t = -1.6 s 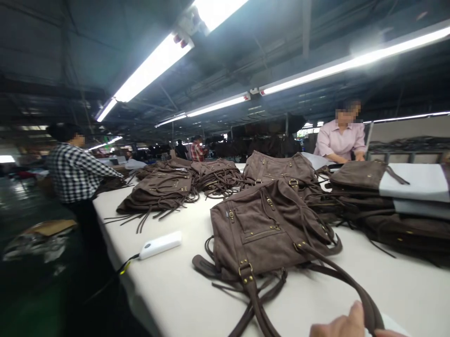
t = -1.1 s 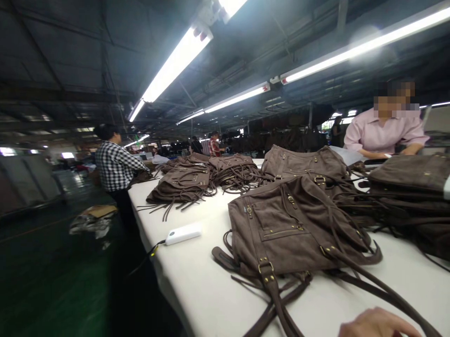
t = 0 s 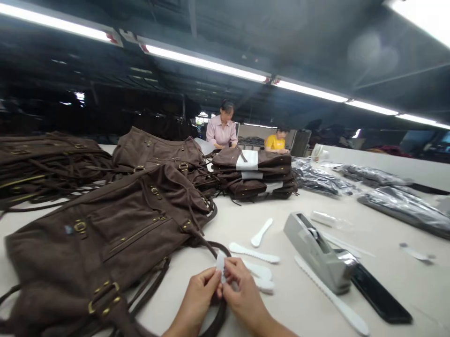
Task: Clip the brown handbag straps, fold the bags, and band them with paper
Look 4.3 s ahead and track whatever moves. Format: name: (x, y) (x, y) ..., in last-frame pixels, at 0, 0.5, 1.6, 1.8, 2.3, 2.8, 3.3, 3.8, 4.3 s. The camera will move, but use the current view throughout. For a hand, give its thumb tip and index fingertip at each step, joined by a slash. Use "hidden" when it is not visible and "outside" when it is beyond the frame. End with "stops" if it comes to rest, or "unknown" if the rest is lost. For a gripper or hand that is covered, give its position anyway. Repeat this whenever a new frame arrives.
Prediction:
white plastic strap clip: (221, 265) (229, 272) (233, 284) (234, 283) (234, 282) (232, 286) (229, 281) (230, 282) (230, 291)
left hand: (227, 266)/(226, 284) (233, 272)/(230, 288) (234, 279)/(224, 294) (234, 279)/(228, 291) (234, 276)/(228, 290) (235, 283)/(225, 296) (234, 279)/(233, 288) (237, 282)/(236, 290) (231, 289)/(232, 301)
right hand: (225, 282)/(215, 266) (234, 295)/(227, 268) (238, 276)/(231, 270) (239, 275)/(230, 271) (240, 275)/(232, 289) (235, 284)/(230, 279) (238, 289)/(227, 277) (234, 289)/(233, 282) (232, 298)/(227, 281)

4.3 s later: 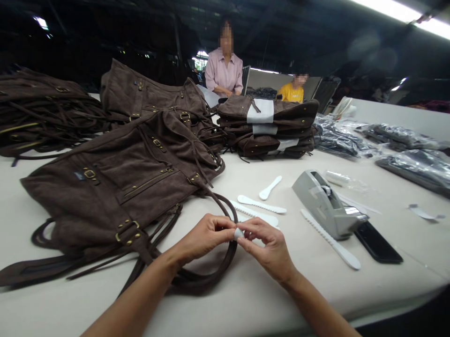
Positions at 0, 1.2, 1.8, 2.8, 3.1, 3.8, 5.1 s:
brown suede handbag: (123, 183) (119, 185) (117, 186) (112, 183) (114, 184) (112, 184) (105, 187)
left hand: (239, 232)/(240, 241) (241, 230)/(236, 239) (242, 229)/(231, 241) (238, 234)/(232, 240) (236, 235)/(231, 239) (236, 237)/(241, 243) (238, 249)/(244, 247)
right hand: (240, 239)/(235, 226) (243, 227)/(242, 228) (243, 228)/(241, 230) (254, 223)/(242, 235) (249, 222)/(246, 237) (242, 236)/(242, 239) (242, 252)/(248, 258)

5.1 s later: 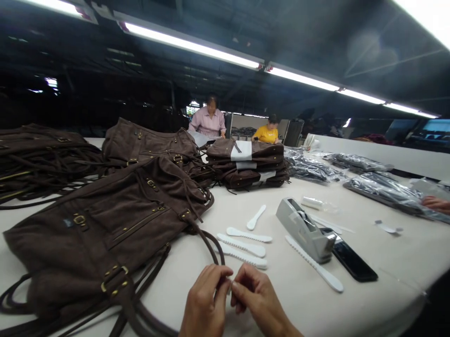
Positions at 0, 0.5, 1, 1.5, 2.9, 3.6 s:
brown suede handbag: (112, 229) (109, 235) (104, 241) (106, 234) (159, 212) (125, 233)
white plastic strap clip: hidden (235, 271) (235, 279) (225, 287) (224, 282) (242, 312)
left hand: (227, 280)/(233, 277) (226, 287)/(238, 264) (235, 287)/(243, 280) (221, 294)/(224, 292) (209, 284)/(219, 274) (211, 334)/(214, 277)
right hand: (231, 281)/(237, 289) (234, 272)/(242, 284) (235, 275)/(248, 289) (232, 284)/(243, 296) (246, 283)/(250, 286) (267, 321)/outside

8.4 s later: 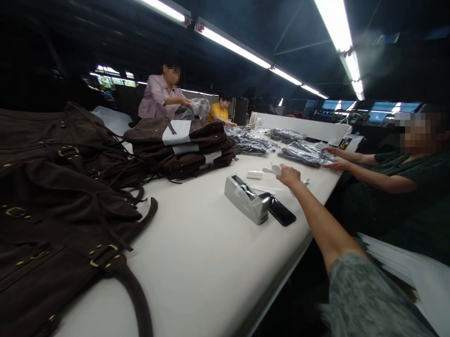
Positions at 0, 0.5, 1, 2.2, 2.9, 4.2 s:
brown suede handbag: (60, 239) (60, 239) outside (147, 298) (151, 288) (161, 291)
bunch of white plastic strips: (274, 171) (267, 187) stops
right hand: (277, 174)/(281, 167) (277, 190)/(275, 188) (217, 239)/(215, 231) (190, 236)/(195, 237) (193, 215)/(200, 213) (188, 206)/(197, 203)

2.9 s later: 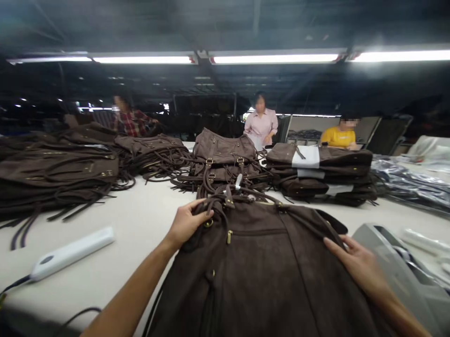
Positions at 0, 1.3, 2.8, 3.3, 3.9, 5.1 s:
brown suede handbag: (257, 271) (261, 281) (259, 261) (255, 260) (249, 241) (240, 238)
left hand: (214, 211)/(211, 203) (202, 268)/(203, 273) (204, 248)/(192, 236) (204, 224)/(201, 220) unknown
right hand: (323, 239)/(324, 242) (311, 227)/(317, 229) (297, 232)/(290, 231) (299, 242)/(291, 237) (304, 234)/(302, 230) (317, 236)/(330, 238)

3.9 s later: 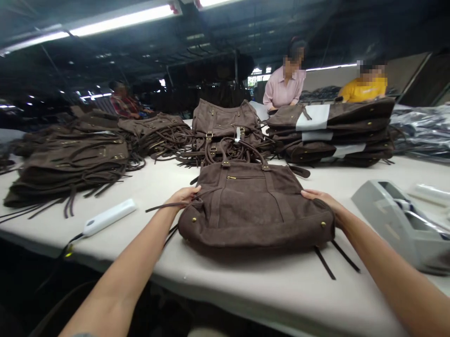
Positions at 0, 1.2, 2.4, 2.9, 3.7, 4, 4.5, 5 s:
brown suede handbag: (253, 206) (243, 195) (243, 192) (242, 197) (241, 197) (242, 197) (245, 209) (243, 210)
right hand: (300, 194)/(299, 192) (310, 194)/(322, 194) (269, 209)/(273, 191) (279, 206)/(279, 203) (290, 235)/(285, 210) (293, 226)/(285, 207) (320, 247)/(297, 235) (294, 255)/(275, 225)

